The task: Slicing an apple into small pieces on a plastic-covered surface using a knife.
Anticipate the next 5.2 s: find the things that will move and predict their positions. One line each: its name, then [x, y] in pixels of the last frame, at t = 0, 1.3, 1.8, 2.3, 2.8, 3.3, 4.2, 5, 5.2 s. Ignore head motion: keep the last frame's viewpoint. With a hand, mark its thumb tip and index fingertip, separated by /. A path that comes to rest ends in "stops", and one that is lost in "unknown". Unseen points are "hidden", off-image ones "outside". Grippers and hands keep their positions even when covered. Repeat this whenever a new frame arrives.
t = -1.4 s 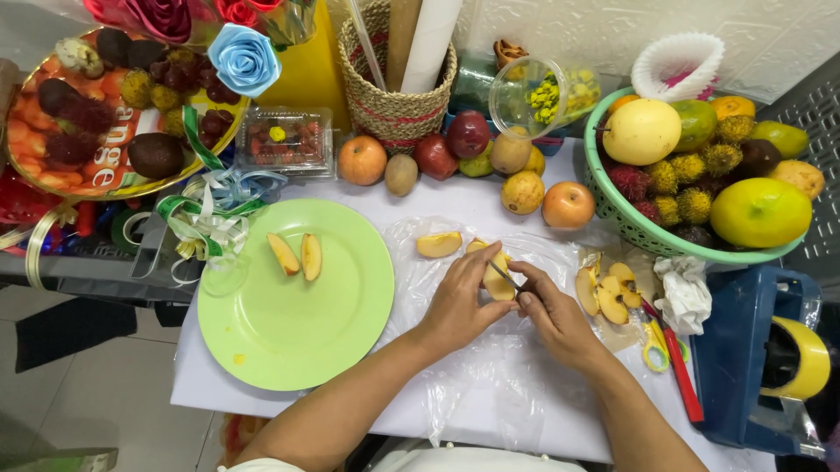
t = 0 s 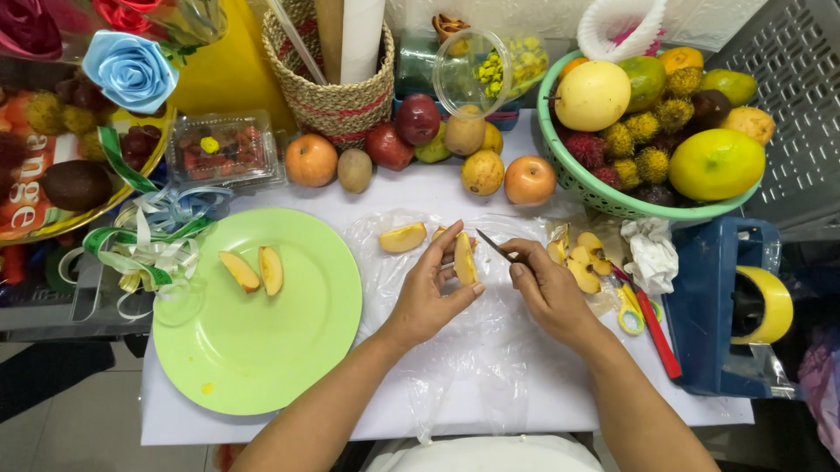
small paring knife: [500, 250] [512, 237] [512, 236] [503, 246] [501, 246] [498, 249] [492, 251] [492, 256] [490, 262]
apple wedge: [465, 260] [482, 267] [481, 267] [323, 260] [304, 274] [298, 266] stops
apple wedge: [402, 237] [402, 237] [402, 237] [402, 237] [402, 237] [402, 237] [418, 234] [427, 234] [452, 251]
left hand: [484, 289]/[463, 223] [489, 302]/[481, 235] [490, 301]/[476, 231] [348, 281]/[307, 234] [320, 287]/[286, 245] [377, 257]/[369, 247] [405, 251]/[398, 222] [400, 233]/[411, 217] [427, 243]/[443, 228]
right hand: [517, 263]/[502, 245] [529, 253]/[510, 227] [532, 253]/[519, 238] [520, 258]/[506, 241] [519, 258]/[504, 240] [514, 261]/[502, 241] [505, 260]/[494, 241] [509, 267]/[491, 249] [511, 273]/[486, 250]

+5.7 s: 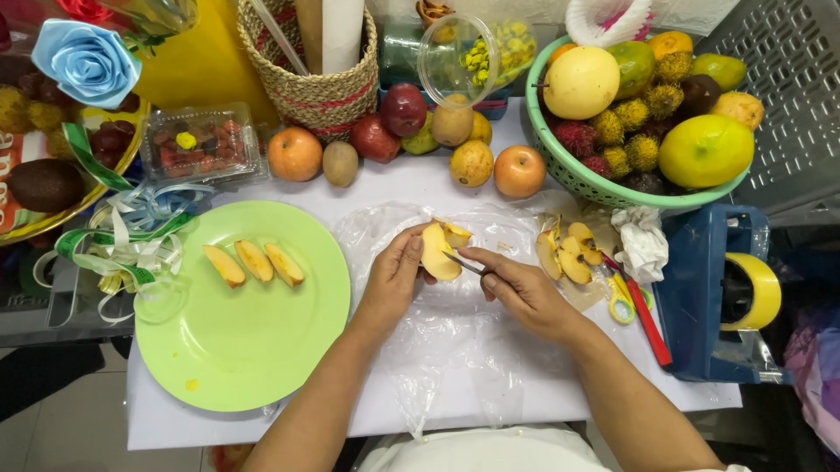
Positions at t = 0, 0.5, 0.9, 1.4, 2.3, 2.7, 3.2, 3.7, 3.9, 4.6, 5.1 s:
small paring knife: [471, 267] [472, 263] [471, 259] [470, 260] [475, 253] [505, 222] [489, 238] [483, 240] [479, 244] [476, 251] [474, 252]
apple wedge: [440, 253] [446, 254] [454, 257] [456, 260] [463, 264] [418, 287] [186, 298] [181, 293] [185, 294] [199, 266] [198, 266]
left hand: [417, 236]/[439, 224] [424, 241]/[443, 221] [432, 241]/[455, 222] [437, 244]/[461, 228] [438, 251]/[458, 238] [388, 277]/[408, 254] [157, 289]/[177, 278] [151, 283]/[169, 272] [159, 282]/[187, 270] [230, 288]/[204, 288] [219, 295]/[225, 288]
right hand: [491, 274]/[465, 250] [490, 272]/[468, 244] [489, 271]/[469, 249] [490, 270]/[469, 247] [492, 264]/[473, 242] [526, 248]/[506, 223] [507, 261]/[490, 238] [502, 261]/[487, 241] [499, 265]/[484, 243] [495, 270]/[479, 247] [492, 270]/[477, 248]

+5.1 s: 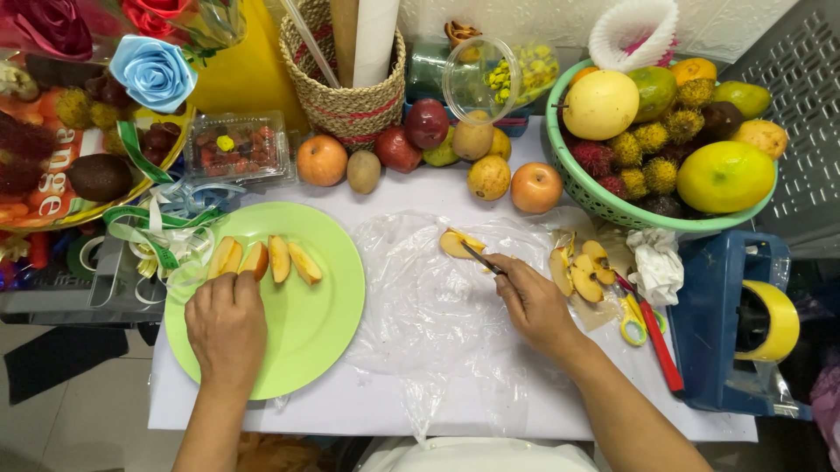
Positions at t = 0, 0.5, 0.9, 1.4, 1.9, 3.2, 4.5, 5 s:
small paring knife: [484, 261] [484, 262] [484, 262] [483, 262] [481, 264] [500, 245] [498, 251] [491, 264]
apple wedge: [304, 262] [304, 262] [304, 262] [304, 262] [304, 262] [291, 238] stops
apple wedge: [253, 261] [252, 261] [246, 253] [248, 248] stops
apple wedge: [278, 258] [278, 258] [278, 258] [278, 258] [278, 258] [264, 233] stops
left hand: [241, 287]/[247, 280] [268, 289]/[275, 281] [262, 276]/[266, 274] [255, 275]/[240, 241] [294, 279]/[258, 260] [310, 273]/[284, 247] [446, 253]/[445, 219] [468, 268]/[444, 216]
right hand: [501, 280]/[487, 258] [501, 280]/[487, 258] [499, 273]/[485, 257] [498, 274]/[485, 263] [497, 282]/[485, 259] [516, 261]/[500, 246] [514, 266]/[495, 247] [505, 276]/[489, 251]

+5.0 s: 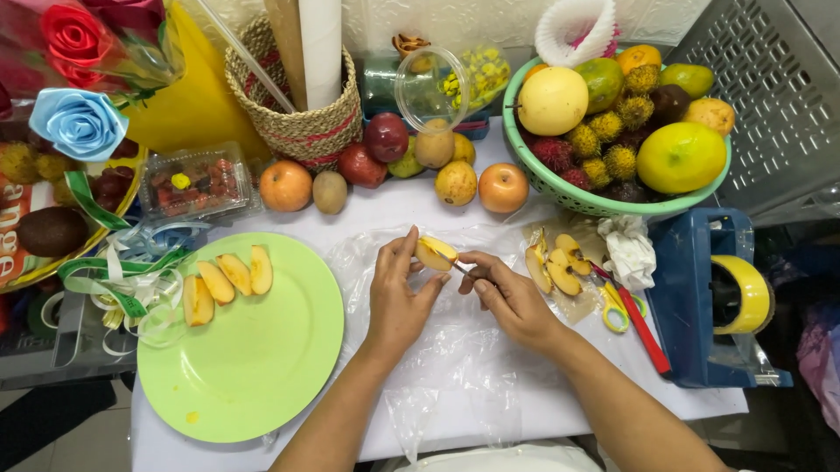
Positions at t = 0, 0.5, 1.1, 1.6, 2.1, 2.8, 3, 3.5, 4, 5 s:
small paring knife: [465, 270] [454, 278] [457, 271] [460, 276] [457, 277] [461, 273] [463, 272] [488, 244] [473, 282] [458, 270]
apple wedge: [436, 253] [432, 259] [428, 258] [441, 269] [445, 276] [452, 283] [455, 285] [455, 288] [442, 274] [448, 281]
left hand: [443, 276]/[413, 228] [441, 280]/[408, 229] [451, 281]/[414, 226] [459, 303]/[436, 234] [465, 309]/[449, 247] [472, 312]/[461, 257] [473, 314]/[463, 260] [471, 323]/[462, 246] [462, 304]/[441, 240] [468, 306]/[446, 248]
right hand: [479, 281]/[461, 257] [472, 286]/[458, 261] [474, 283]/[457, 263] [479, 286]/[462, 262] [470, 281]/[451, 250] [476, 279]/[460, 255] [477, 277]/[460, 257] [507, 257]/[488, 239] [490, 290]/[479, 266] [478, 285]/[458, 263]

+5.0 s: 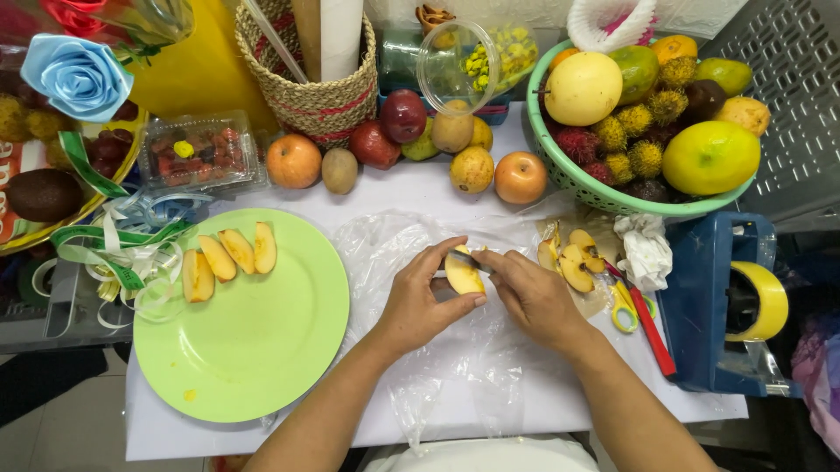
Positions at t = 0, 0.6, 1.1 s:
small paring knife: [472, 261] [489, 253] [513, 237]
right hand: [492, 278]/[473, 254] [511, 266]/[495, 256] [532, 252]/[518, 248]

